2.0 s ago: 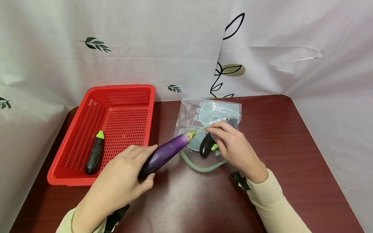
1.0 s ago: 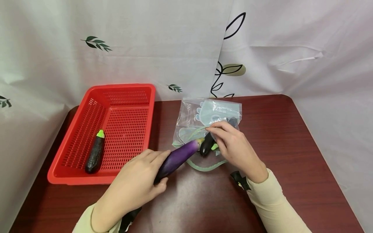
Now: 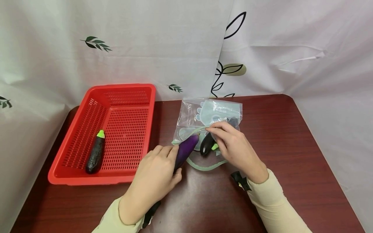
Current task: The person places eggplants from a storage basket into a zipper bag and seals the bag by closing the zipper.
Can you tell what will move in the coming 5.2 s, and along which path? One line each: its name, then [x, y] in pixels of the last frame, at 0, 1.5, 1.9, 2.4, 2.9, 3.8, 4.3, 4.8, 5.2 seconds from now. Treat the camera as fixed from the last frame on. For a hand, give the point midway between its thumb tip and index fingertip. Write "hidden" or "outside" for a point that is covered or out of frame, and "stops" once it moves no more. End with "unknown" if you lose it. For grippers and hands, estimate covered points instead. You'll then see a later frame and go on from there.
long purple eggplant: [186, 149] [191, 143] [192, 142] [194, 139] [196, 138] [201, 134] [203, 132] [203, 129] [203, 128]
left hand: [175, 158] [182, 153] [186, 151] [189, 149] [191, 147] [197, 145] [200, 143] [202, 140] [201, 139]

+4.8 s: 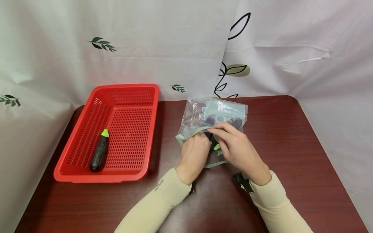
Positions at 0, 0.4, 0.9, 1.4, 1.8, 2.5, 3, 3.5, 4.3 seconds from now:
left hand: [205, 141] [204, 139] [201, 138] [203, 138] [204, 137] [203, 144] [197, 150] [178, 147] [159, 143]

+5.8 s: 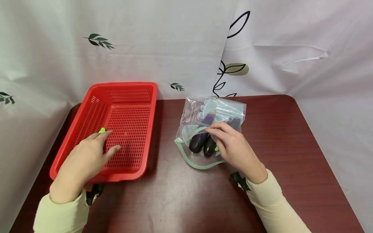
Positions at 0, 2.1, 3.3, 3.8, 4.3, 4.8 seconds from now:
dark eggplant with green stem: [97, 150] [97, 150] [103, 150] [103, 150] [102, 146] [100, 142]
left hand: [111, 140] [100, 137] [103, 143] [104, 145] [103, 144] [102, 140]

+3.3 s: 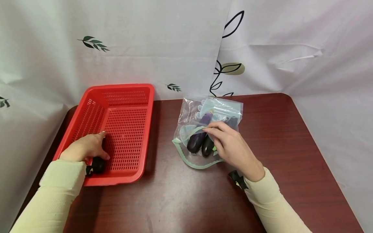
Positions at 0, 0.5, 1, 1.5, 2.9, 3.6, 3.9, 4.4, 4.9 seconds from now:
dark eggplant with green stem: [100, 153] [100, 153] [100, 149] [97, 145] [98, 137] [105, 135] [109, 136] [119, 138] [128, 141]
left hand: [101, 145] [101, 147] [101, 146] [99, 142] [99, 132] [103, 130] [106, 132] [116, 136] [125, 141]

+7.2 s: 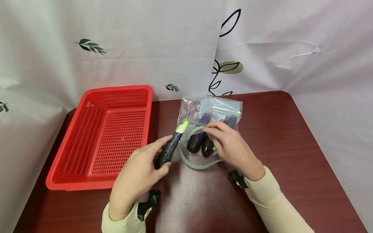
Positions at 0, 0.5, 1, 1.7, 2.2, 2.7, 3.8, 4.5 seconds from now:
dark eggplant with green stem: [170, 148] [175, 151] [180, 155] [184, 154] [187, 151] [190, 148] [196, 143] [199, 139]
left hand: [167, 152] [171, 158] [174, 163] [177, 161] [181, 156] [186, 154] [197, 147] [197, 141]

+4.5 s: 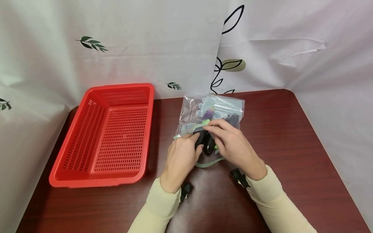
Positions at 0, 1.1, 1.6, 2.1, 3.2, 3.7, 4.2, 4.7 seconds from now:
dark eggplant with green stem: [201, 138] [207, 134] [208, 130] stops
left hand: [199, 140] [205, 136] [205, 135] [204, 135] [172, 141] [181, 146] [176, 143] [170, 141]
right hand: [206, 132] [206, 132] [206, 132] [206, 132] [213, 132] [220, 131] [226, 150] [230, 159]

